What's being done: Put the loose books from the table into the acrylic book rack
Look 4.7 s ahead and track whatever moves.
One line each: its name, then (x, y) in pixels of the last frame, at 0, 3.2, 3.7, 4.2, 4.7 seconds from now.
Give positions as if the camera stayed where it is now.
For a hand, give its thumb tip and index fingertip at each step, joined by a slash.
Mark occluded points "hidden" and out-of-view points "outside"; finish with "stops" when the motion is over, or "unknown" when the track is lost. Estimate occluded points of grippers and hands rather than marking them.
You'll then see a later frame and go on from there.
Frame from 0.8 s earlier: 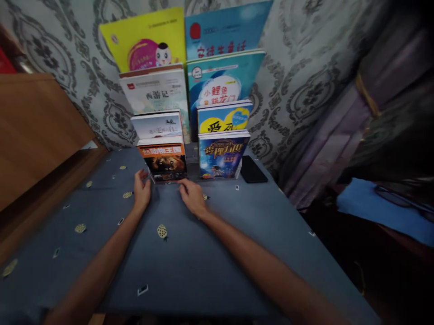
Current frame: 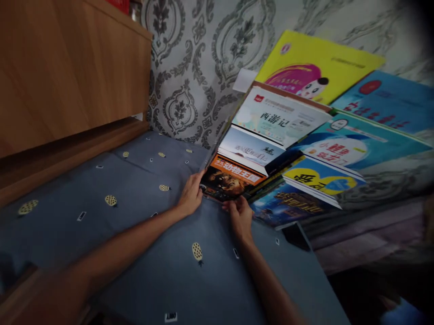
right hand: (230, 199)/(231, 193) (226, 231)/(220, 223) (294, 255)/(280, 246) (304, 253)/(290, 246) (317, 187)/(310, 169)

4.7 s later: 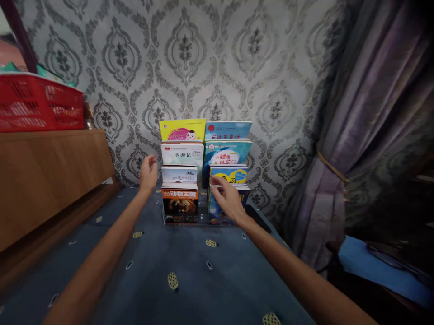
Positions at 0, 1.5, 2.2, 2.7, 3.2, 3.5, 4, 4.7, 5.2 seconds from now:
left hand: (155, 164)/(157, 157) (169, 155)/(169, 155) (207, 144)/(208, 137) (212, 146)/(209, 145) (214, 148)/(210, 146) (214, 147)/(211, 147) (214, 149)/(212, 147) (214, 148)/(211, 146) (207, 117)/(206, 121)
right hand: (212, 187)/(207, 178) (195, 180)/(195, 169) (245, 153)/(252, 143) (242, 152)/(242, 146) (240, 146)/(244, 138) (242, 149)/(248, 146) (238, 151)/(239, 147) (241, 154)/(240, 153) (248, 126)/(246, 128)

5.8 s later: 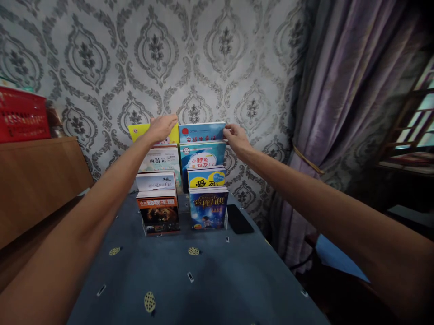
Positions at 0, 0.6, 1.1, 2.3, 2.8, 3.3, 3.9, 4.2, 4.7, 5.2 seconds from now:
right hand: (221, 129)/(220, 129) (221, 133)/(220, 133) (224, 135)/(223, 132) (221, 175)/(217, 170) (220, 175)/(223, 163) (220, 177)/(222, 164) (222, 199)/(219, 193) (220, 199)/(217, 194) (221, 203)/(226, 190) (165, 186)/(171, 176)

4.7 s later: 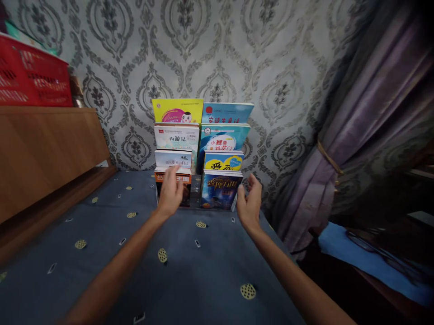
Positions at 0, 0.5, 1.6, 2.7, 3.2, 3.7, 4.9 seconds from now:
black smartphone: (245, 206) (245, 206) (245, 206) (245, 206) (244, 207) (243, 207) (232, 242)
right hand: (237, 184)/(243, 174) (183, 163)/(188, 155) (186, 172)/(191, 159) (247, 212)/(259, 208) unknown

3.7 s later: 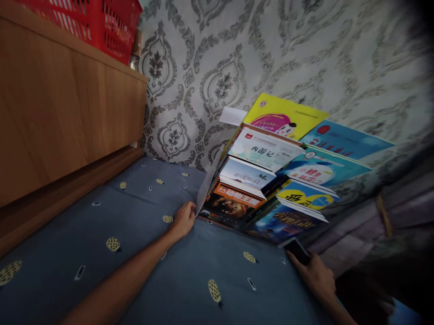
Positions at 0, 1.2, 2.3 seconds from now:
black smartphone: (297, 251) (306, 306) (262, 277)
left hand: (191, 214)/(196, 211) (278, 310)/(266, 293) (247, 249)/(239, 247)
right hand: (290, 249)/(305, 250) outside/(306, 314) (284, 275)/(263, 277)

